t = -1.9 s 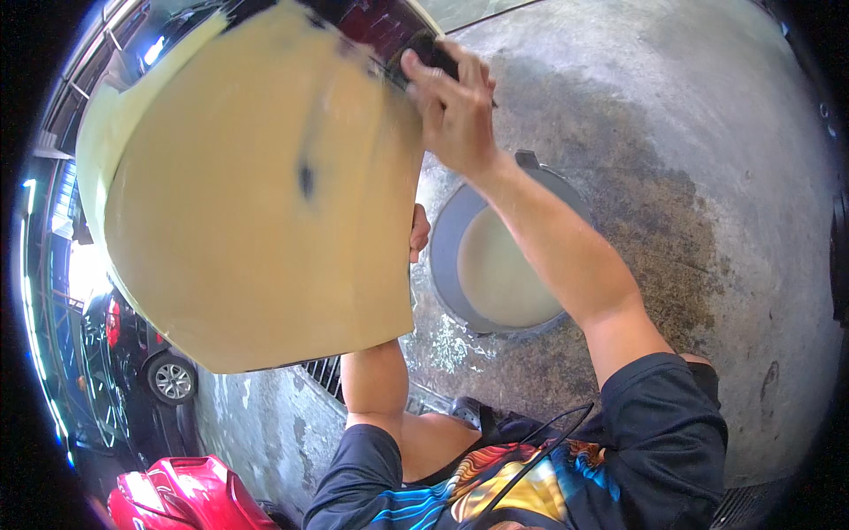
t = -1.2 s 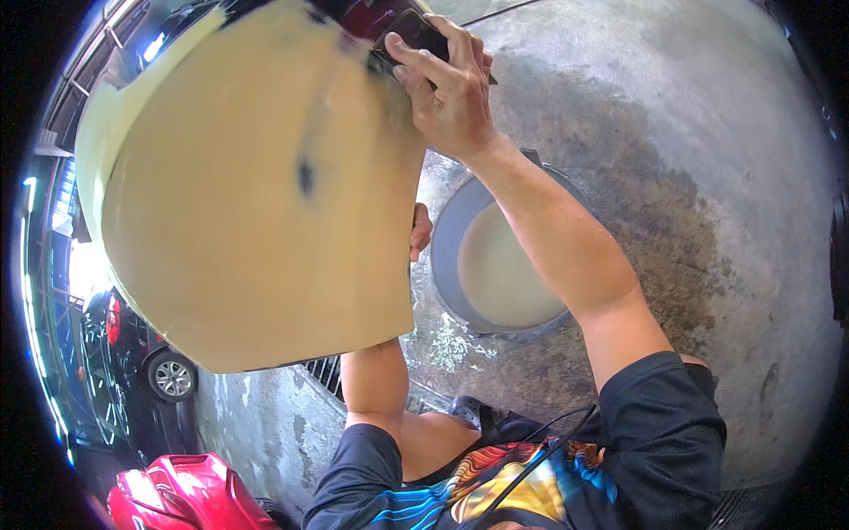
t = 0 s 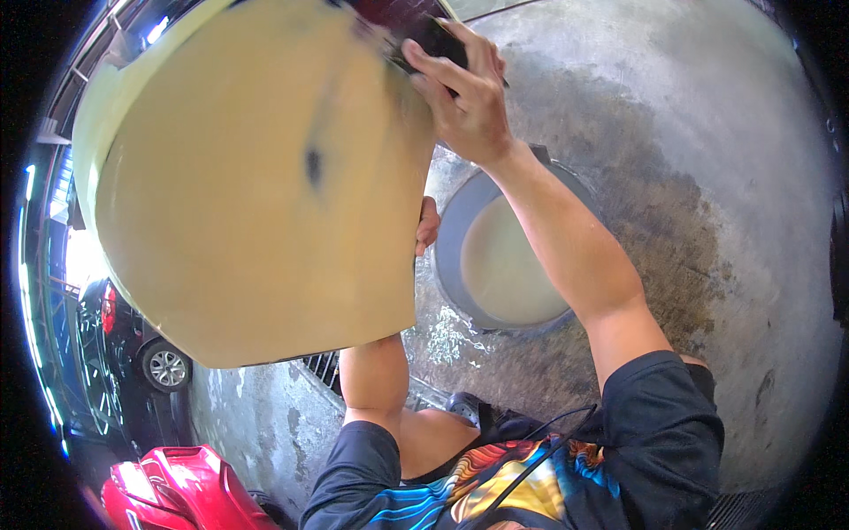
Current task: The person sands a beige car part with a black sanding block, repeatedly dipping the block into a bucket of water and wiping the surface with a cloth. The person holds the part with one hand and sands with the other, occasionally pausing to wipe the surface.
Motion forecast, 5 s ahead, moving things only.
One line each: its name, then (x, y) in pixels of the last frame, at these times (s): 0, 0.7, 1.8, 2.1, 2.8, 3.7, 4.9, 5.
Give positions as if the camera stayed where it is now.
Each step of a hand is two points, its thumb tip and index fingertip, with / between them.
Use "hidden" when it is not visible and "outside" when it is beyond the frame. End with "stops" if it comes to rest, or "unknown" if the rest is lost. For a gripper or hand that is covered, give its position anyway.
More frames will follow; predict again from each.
black sanding block: (432, 45) (474, 98) (436, 49) (451, 67) (454, 62) (428, 56) (416, 91) (432, 104)
left hand: (382, 222)/(399, 221) (379, 215)/(401, 218) (356, 212)/(394, 222) (356, 216)/(394, 223) (343, 206)/(397, 207) (345, 231)/(393, 217) (343, 224)/(389, 222) (345, 223)/(391, 220)
right hand: (419, 90)/(404, 64) (461, 124)/(456, 96) (418, 87)/(406, 65) (421, 85)/(409, 65) (442, 89)/(439, 62) (416, 100)/(406, 66) (411, 129)/(396, 97) (414, 128)/(401, 98)

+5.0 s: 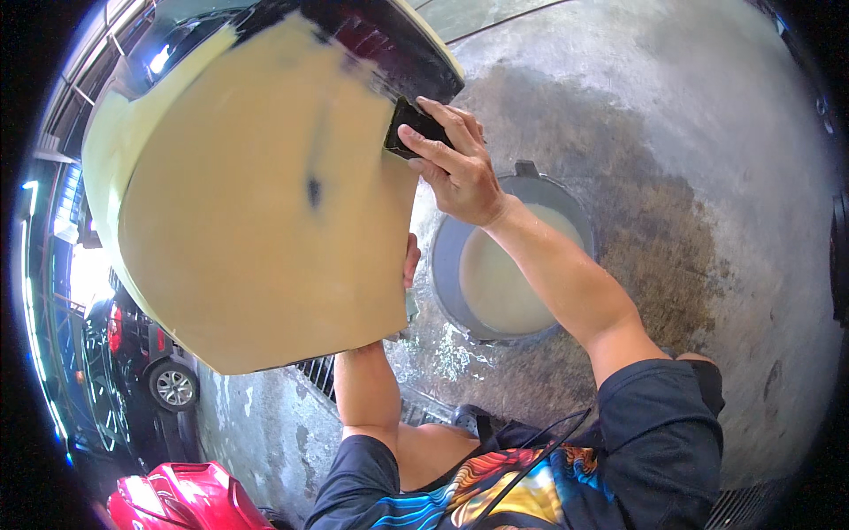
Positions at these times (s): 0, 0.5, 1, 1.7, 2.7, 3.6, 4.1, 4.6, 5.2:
black sanding block: (419, 130) (394, 112) (424, 133) (420, 98) (405, 153) (413, 185) (431, 134) (450, 109) (437, 158)
left hand: (344, 244)/(386, 240) (339, 243)/(384, 238) (344, 242)/(386, 235) (341, 245)/(386, 235) (354, 245)/(392, 236) (349, 239)/(394, 230) (344, 232)/(393, 218) (350, 241)/(389, 243) (350, 239)/(389, 239)
right hand: (404, 153)/(390, 127) (396, 156)/(380, 127) (418, 154)/(406, 121) (407, 129)/(395, 106) (405, 171)/(392, 147) (405, 199)/(389, 181) (422, 170)/(413, 141) (438, 144)/(427, 121) (429, 182)/(416, 164)

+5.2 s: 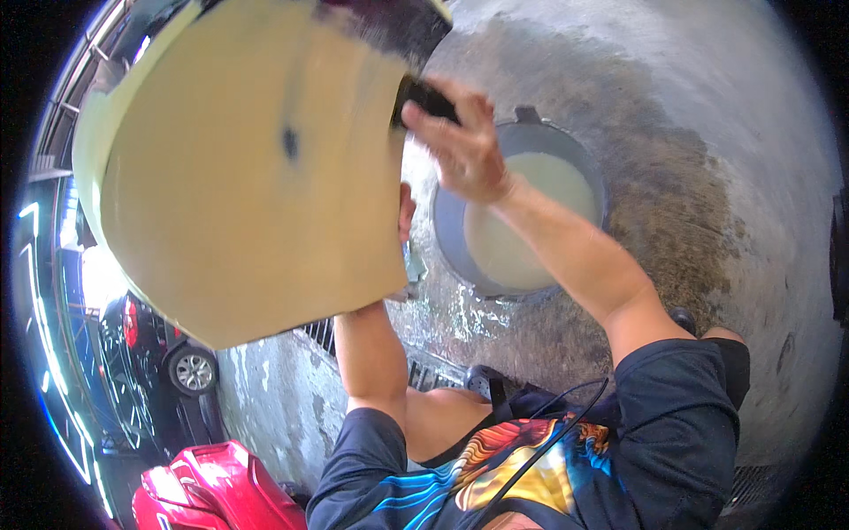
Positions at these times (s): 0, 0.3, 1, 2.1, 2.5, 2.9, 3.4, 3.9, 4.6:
black sanding block: (427, 103) (409, 159) (493, 143) (513, 179) (512, 177) (511, 175) (512, 166) (515, 171) (516, 175)
yellow cloth: hidden hidden hidden hidden (541, 271) (506, 212) (579, 176) (263, 25) (363, 223)
left hand: (337, 194)/(381, 191) (325, 191)/(378, 171) (369, 235)/(371, 233) (525, 251)/(518, 243) (534, 259)/(525, 264) (460, 217)/(447, 206) (602, 177)/(558, 162) (275, 18)/outside (377, 248)/(370, 228)
right hand: (422, 130)/(404, 111) (406, 158)/(386, 143) (494, 166)/(470, 150) (516, 185)/(499, 172) (521, 189)/(502, 173) (520, 189)/(504, 176) (522, 190)/(505, 163) (522, 187)/(506, 171) (527, 189)/(507, 173)

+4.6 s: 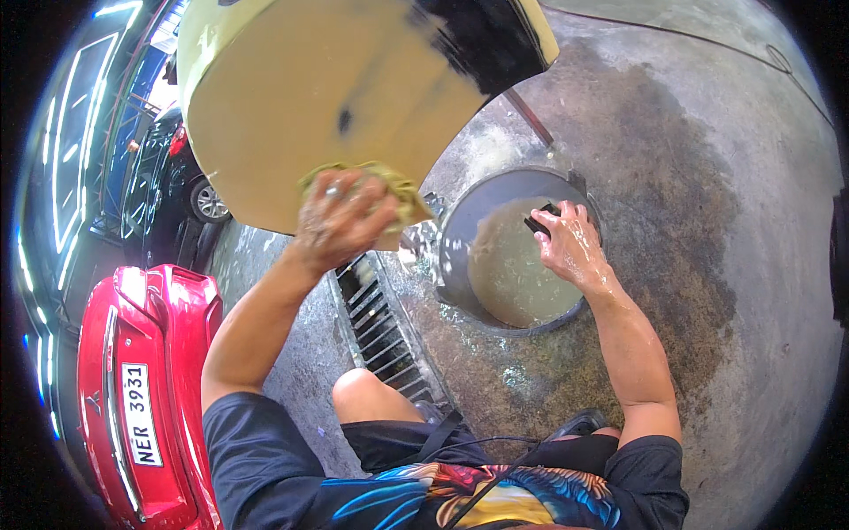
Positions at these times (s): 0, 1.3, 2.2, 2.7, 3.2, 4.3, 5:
black sanding block: (544, 221) (549, 219) (543, 216) (548, 219) (569, 215) hidden (535, 235)
yellow cloth: (382, 193) (349, 241) (531, 80) (426, 262) (537, 268) (535, 290) (535, 290)
left hand: (383, 216)/(383, 201) (345, 260)/(343, 257) (508, 89)/(515, 68) (423, 264)/(423, 246) (536, 277)/(530, 238) (492, 274)/(485, 216) (458, 184)/(461, 113)
right hand: (544, 238)/(539, 214) (548, 236)/(544, 212) (543, 233)/(538, 209) (546, 237)/(540, 215) (564, 246)/(561, 222) (554, 243)/(551, 223) (530, 253)/(522, 235)

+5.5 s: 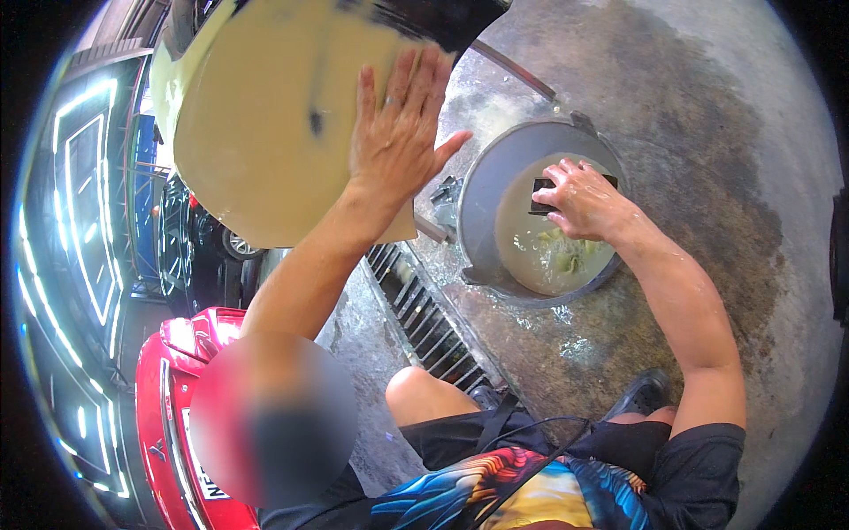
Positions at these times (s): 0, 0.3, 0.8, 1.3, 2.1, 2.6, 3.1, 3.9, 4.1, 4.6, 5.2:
black sanding block: (554, 196) (556, 192) (559, 196) (560, 197) (559, 194) (563, 194) (568, 195) (574, 191) (581, 189) (595, 183) (603, 179)
left hand: (466, 137)/(443, 63) (460, 107)/(431, 35) unknown
right hand: (556, 217)/(542, 199) (561, 213)/(545, 195) (565, 218)/(548, 199) (568, 218)/(552, 199) (566, 216)/(551, 197) (570, 214)/(555, 192) (574, 216)/(560, 193) (580, 212)/(568, 190) (588, 210)/(578, 189) (601, 202)/(590, 179) (610, 198)/(598, 175)

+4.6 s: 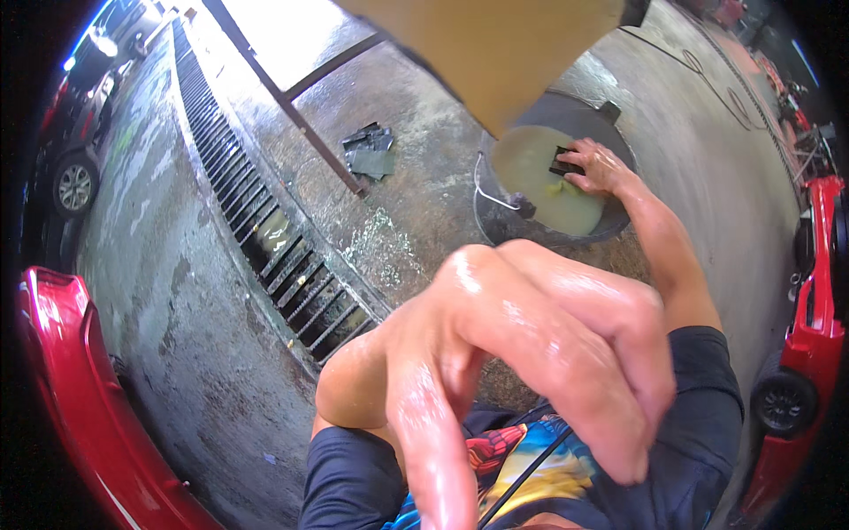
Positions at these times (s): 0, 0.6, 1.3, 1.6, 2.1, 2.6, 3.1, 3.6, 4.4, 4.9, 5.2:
black sanding block: (568, 162) (572, 161) (572, 161) (570, 162) (571, 159) (587, 178) (573, 182) (590, 143) (624, 51) (577, 28) (616, 29)
left hand: (502, 525)/(609, 451) outside/(606, 515) (338, 528)/(373, 513) outside outside (133, 262)/(147, 269) (163, 173)/(166, 158) (311, 83)/(349, 66) (391, 96)/(448, 68) (383, 112)/(446, 74) (396, 106)/(455, 74)
right hand: (571, 179)/(561, 158) (575, 178)/(567, 157) (575, 177)/(567, 158) (573, 176)/(566, 157) (574, 173)/(566, 153) (581, 185)/(584, 163) (567, 194)/(570, 170) (555, 181)/(556, 169) (605, 53)/(628, 31) (550, 45)/(573, 15) (591, 30)/(615, 10)

